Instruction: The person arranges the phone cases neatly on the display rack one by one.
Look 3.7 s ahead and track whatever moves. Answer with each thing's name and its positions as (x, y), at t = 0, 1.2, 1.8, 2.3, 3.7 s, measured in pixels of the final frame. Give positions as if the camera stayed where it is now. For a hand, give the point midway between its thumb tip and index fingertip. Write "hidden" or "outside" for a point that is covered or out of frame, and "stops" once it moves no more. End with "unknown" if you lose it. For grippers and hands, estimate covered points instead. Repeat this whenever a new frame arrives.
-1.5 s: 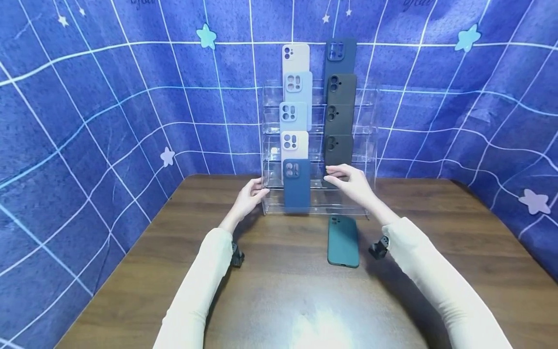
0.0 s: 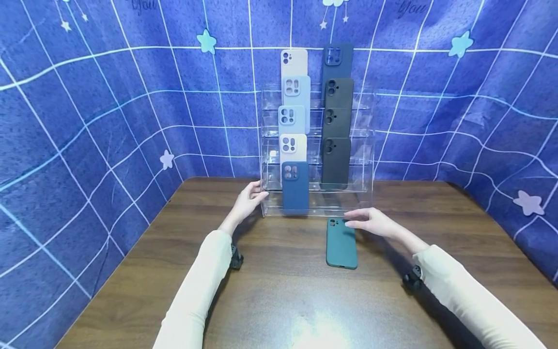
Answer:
teal green phone case: (342, 243) (340, 248) (340, 243) (347, 208) (336, 189)
right hand: (340, 219) (341, 236) (341, 216) (349, 183) (343, 163)

